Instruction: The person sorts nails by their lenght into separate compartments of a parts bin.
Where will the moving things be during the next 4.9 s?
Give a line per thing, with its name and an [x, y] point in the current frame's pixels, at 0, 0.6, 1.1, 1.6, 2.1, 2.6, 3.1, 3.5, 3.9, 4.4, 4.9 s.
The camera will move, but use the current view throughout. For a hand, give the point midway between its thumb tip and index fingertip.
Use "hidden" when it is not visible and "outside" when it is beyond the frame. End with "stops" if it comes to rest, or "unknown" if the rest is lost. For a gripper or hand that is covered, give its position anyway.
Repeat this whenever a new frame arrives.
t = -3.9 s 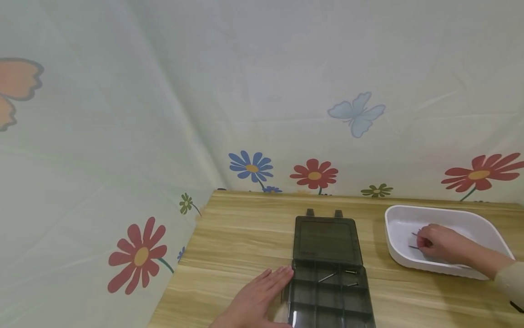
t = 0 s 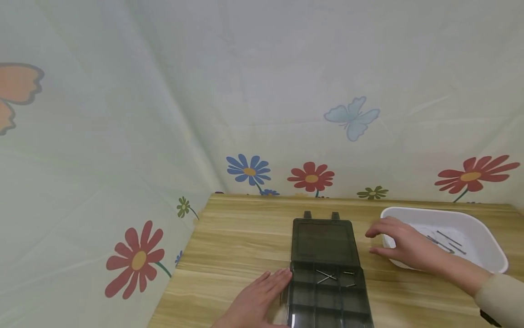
short metal nail: [413, 236] [413, 236] [413, 236] [413, 236] [413, 236] [413, 236] [411, 239] [410, 240] [404, 232] [379, 233] [357, 255]
right hand: [360, 243] [381, 234] [392, 229] [400, 231] [402, 236] [402, 238] [402, 240] [402, 240] [396, 233] [372, 233] [352, 254]

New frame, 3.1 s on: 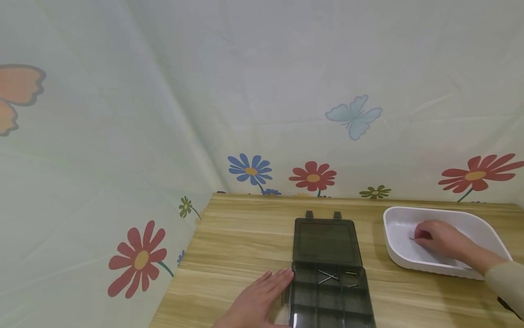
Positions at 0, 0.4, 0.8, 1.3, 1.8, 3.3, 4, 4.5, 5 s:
short metal nail: [413, 239] [413, 240] [407, 232] [381, 233] [359, 255] [349, 284] stops
right hand: [405, 240] [405, 239] [399, 233] [374, 233] [354, 254] [353, 261] [375, 246] [396, 237] [409, 231]

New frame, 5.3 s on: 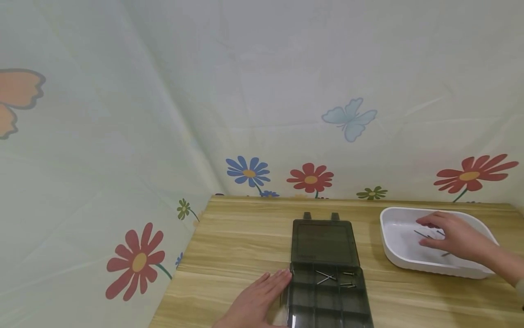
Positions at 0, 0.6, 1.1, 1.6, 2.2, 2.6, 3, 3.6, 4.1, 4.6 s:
long metal nail: [423, 235] [423, 235] [423, 235] [421, 237] [419, 242] [419, 243] [419, 245] [421, 246] [421, 242] [413, 228]
right hand: [407, 232] [411, 236] [412, 239] [411, 241] [410, 244] [414, 246] [416, 246] [416, 245] [415, 243] [406, 233]

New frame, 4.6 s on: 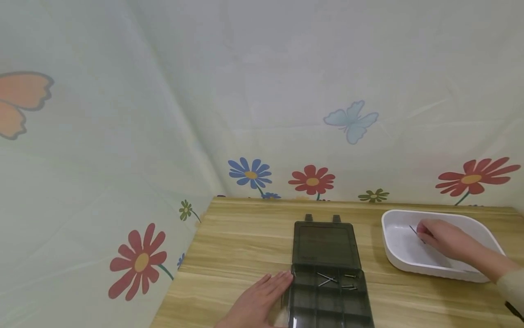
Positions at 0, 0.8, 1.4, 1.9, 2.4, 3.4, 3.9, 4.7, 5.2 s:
long metal nail: [414, 231] [374, 233] [341, 255] [328, 267] [324, 268] [328, 277] stops
right hand: [408, 235] [371, 237] [339, 259] [325, 266] [323, 269] [345, 263] [366, 255] [402, 246] [424, 241]

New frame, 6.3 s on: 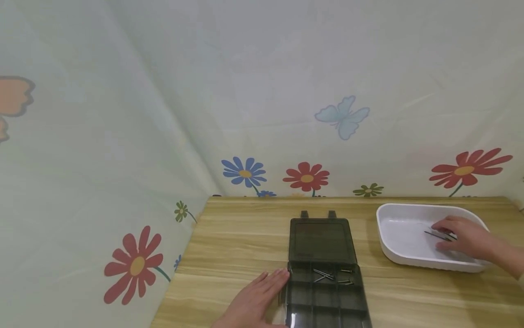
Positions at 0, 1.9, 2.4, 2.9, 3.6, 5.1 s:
long metal nail: [434, 235] [428, 240] [423, 224] [392, 221] [353, 238] [319, 266]
right hand: [424, 237] [421, 240] [416, 229] [386, 225] [348, 237] [316, 262]

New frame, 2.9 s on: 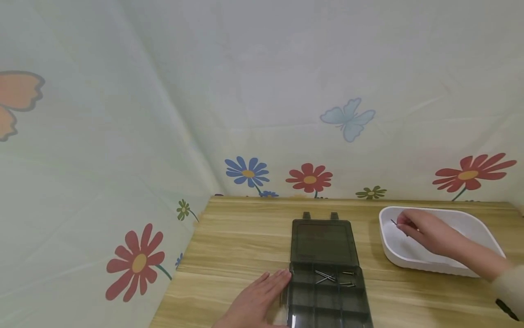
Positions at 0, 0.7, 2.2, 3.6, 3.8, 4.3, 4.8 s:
long metal nail: [395, 223] [356, 240] [322, 267] [325, 277] stops
right hand: [389, 228] [351, 239] [318, 263] [360, 253] [368, 250] [389, 244] [409, 235]

